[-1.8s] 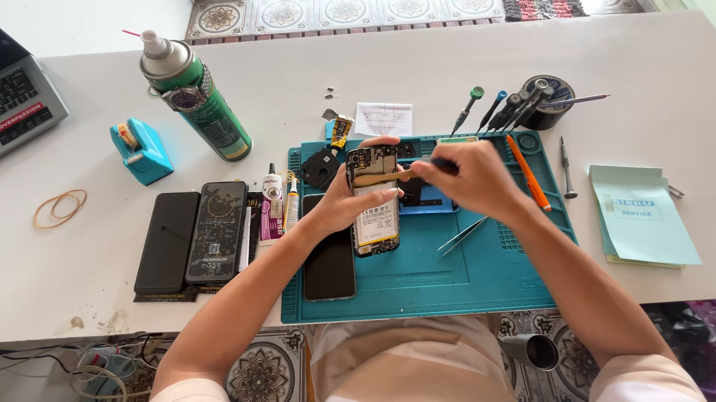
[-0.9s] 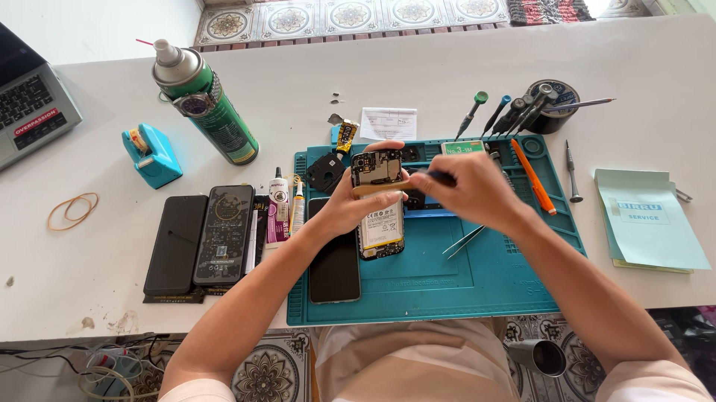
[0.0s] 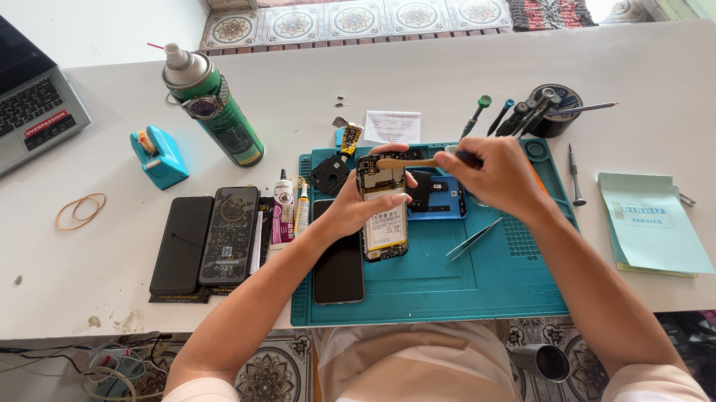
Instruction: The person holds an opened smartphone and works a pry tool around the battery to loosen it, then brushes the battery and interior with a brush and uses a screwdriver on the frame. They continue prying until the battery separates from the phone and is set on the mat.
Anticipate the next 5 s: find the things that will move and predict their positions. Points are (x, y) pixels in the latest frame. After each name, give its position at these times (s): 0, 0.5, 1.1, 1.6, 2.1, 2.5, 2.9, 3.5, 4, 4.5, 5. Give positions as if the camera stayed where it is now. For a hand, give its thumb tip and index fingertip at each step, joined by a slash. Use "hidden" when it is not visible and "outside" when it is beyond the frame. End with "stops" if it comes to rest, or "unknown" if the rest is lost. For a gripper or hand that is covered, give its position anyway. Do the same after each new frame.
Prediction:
wooden toothbrush: (430, 163) (431, 164) (424, 172) (422, 173) (425, 172) (430, 169) (420, 179) (431, 172) (429, 174) (431, 174) (425, 178)
right hand: (438, 160)/(456, 170) (438, 159)/(459, 170) (433, 167)/(450, 176) (432, 170)/(449, 178) (434, 168)/(454, 174) (436, 165)/(462, 173) (432, 173)/(457, 179) (440, 162)/(463, 167) (437, 167)/(462, 172) (439, 164)/(462, 169) (434, 171)/(458, 174)

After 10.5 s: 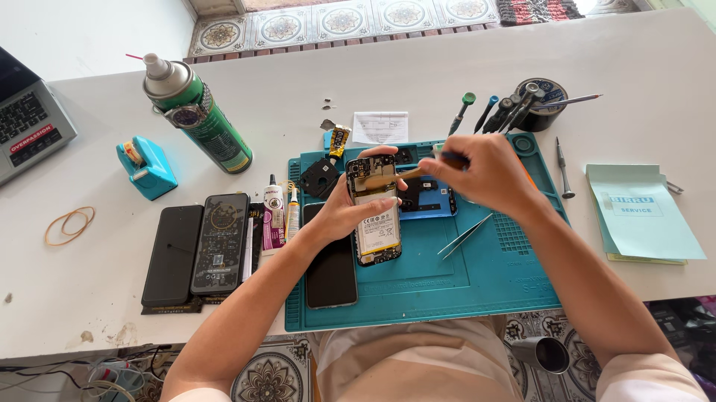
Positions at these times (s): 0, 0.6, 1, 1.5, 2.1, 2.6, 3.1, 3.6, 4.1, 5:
wooden toothbrush: (415, 173) (416, 166) (404, 184) (401, 185) (411, 171) (406, 179) (404, 184) (402, 185) (400, 190) (405, 182)
right hand: (424, 166)/(449, 170) (425, 160)/(446, 162) (414, 176)/(437, 180) (408, 178)/(432, 181) (419, 165)/(441, 170) (415, 170)/(433, 173) (411, 175)/(435, 180) (407, 180)/(431, 185) (405, 183)/(428, 187) (411, 176)/(433, 179)

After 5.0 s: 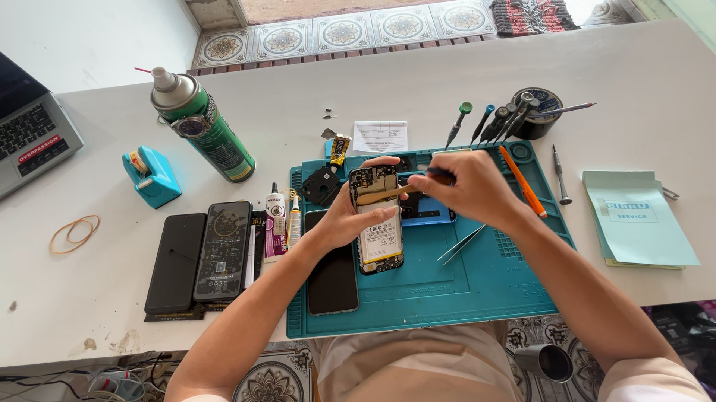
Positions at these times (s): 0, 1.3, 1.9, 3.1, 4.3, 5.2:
wooden toothbrush: (407, 189) (402, 192) (406, 185) (409, 177) stops
right hand: (413, 183)/(435, 185) (410, 184)/(431, 188) (414, 177)/(434, 178) (418, 173)/(445, 180) (423, 167)/(447, 173) (419, 173)/(444, 176)

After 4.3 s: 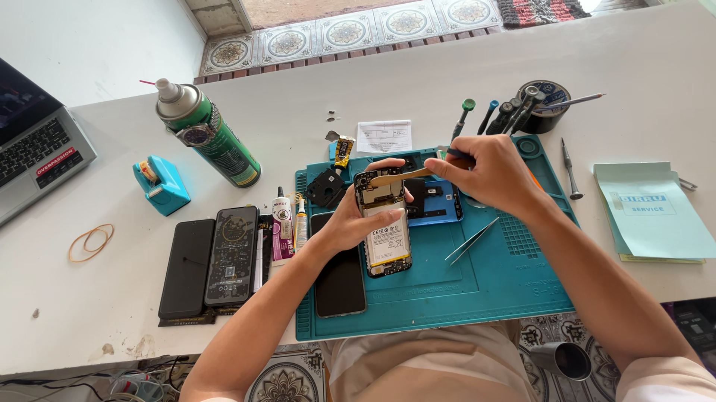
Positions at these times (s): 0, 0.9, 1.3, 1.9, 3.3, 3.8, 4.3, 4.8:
wooden toothbrush: (421, 173) (418, 178) (409, 195) (421, 188) (420, 188) (420, 171) (418, 185) (424, 189)
right hand: (430, 166)/(454, 171) (426, 171)/(452, 173) (416, 188)/(444, 189) (433, 181)/(458, 182) (430, 178)/(454, 178) (429, 169)/(452, 170) (426, 178)/(454, 182) (435, 181)/(460, 182)

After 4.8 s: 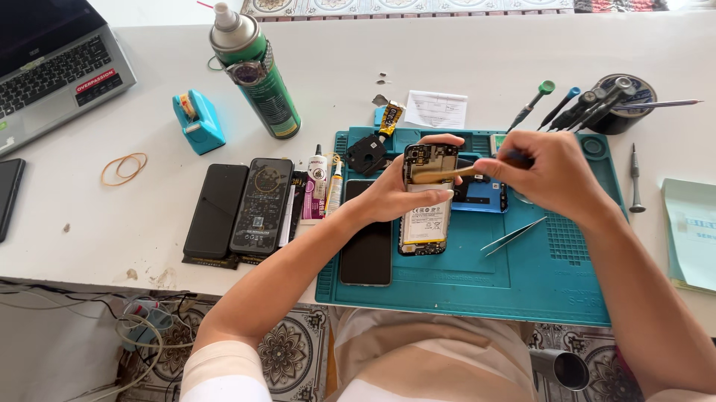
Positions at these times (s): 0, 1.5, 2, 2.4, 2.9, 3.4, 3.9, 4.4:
opened smartphone with exposed battery: (427, 200) (427, 201) (425, 201) (427, 202) (415, 182) (396, 161) (389, 156) (387, 155)
wooden toothbrush: (468, 171) (505, 162) (506, 155) (515, 145) (516, 135) (458, 193) (454, 197) (522, 141)
left hand: (447, 197)/(459, 143) (449, 201)/(460, 145) (446, 200)/(459, 144) (445, 201)/(461, 143) (422, 160)/(438, 120) (376, 121)/(406, 112) (363, 116)/(395, 109) (359, 114)/(389, 107)
right hand: (483, 164)/(508, 170) (518, 156)/(545, 152) (520, 145)/(546, 148) (525, 137)/(546, 147) (535, 123)/(553, 140) (462, 195)/(498, 186) (461, 197)/(499, 194) (522, 142)/(550, 146)

